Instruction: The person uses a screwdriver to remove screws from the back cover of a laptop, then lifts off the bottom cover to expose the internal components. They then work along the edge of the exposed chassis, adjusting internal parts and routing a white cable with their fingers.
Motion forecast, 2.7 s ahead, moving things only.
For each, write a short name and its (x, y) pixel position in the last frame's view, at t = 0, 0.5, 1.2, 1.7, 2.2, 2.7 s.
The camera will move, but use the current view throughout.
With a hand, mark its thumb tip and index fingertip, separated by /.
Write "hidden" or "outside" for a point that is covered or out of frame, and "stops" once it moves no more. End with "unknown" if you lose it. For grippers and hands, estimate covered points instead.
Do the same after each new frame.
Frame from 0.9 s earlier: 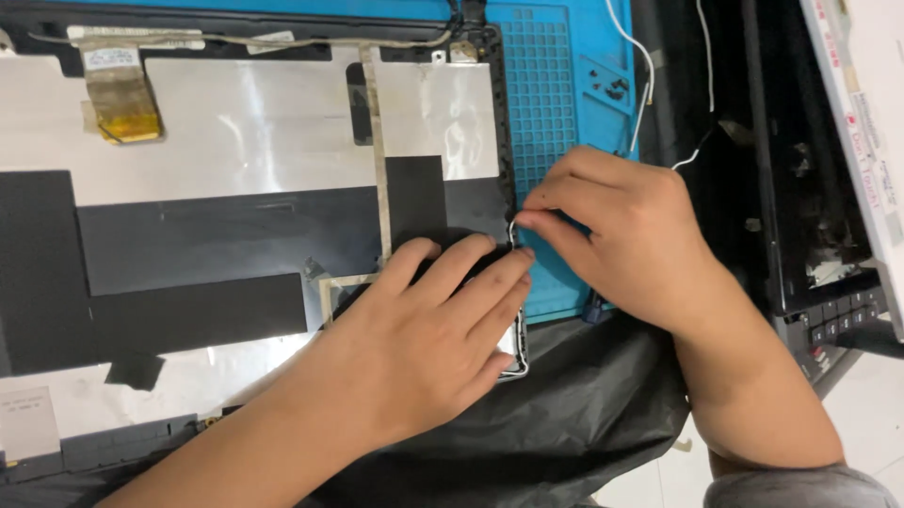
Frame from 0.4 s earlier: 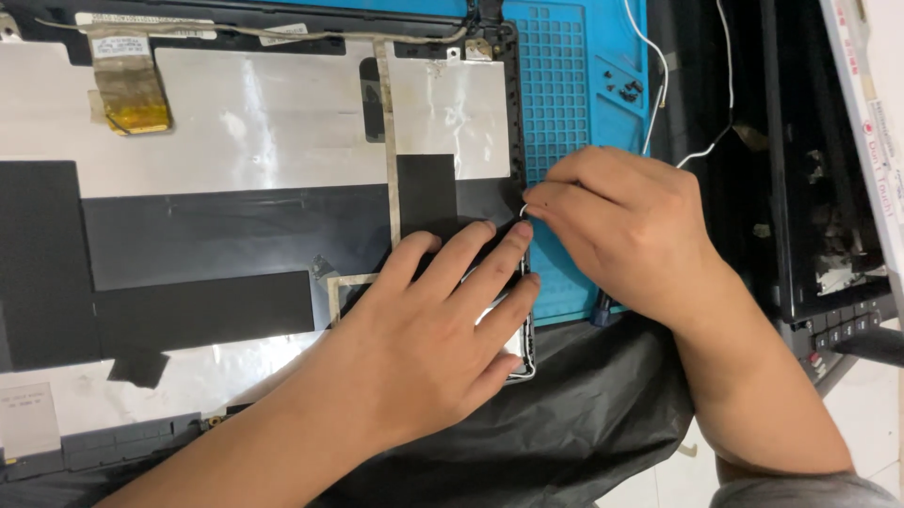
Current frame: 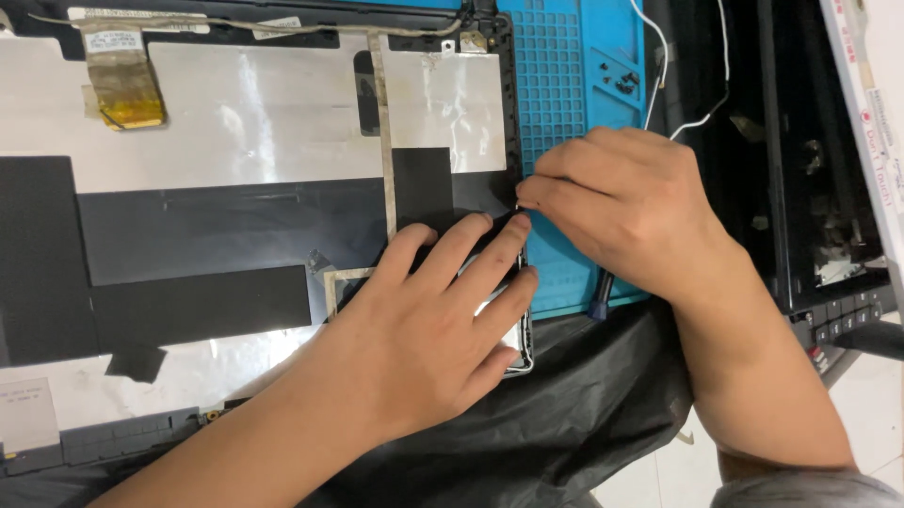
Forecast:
thin white cable: (518, 205) (522, 199) (521, 181) (527, 172) (512, 189) (520, 174)
left hand: (511, 355)/(518, 272) (512, 358)/(524, 281) (513, 362)/(523, 281) (505, 372)/(531, 289) (516, 379)/(535, 294) (514, 380)/(533, 293)
right hand: (536, 195)/(529, 186) (537, 194)/(532, 183) (532, 172)/(537, 157) (545, 163)/(545, 154) (545, 187)/(516, 166) (541, 156)/(541, 147)

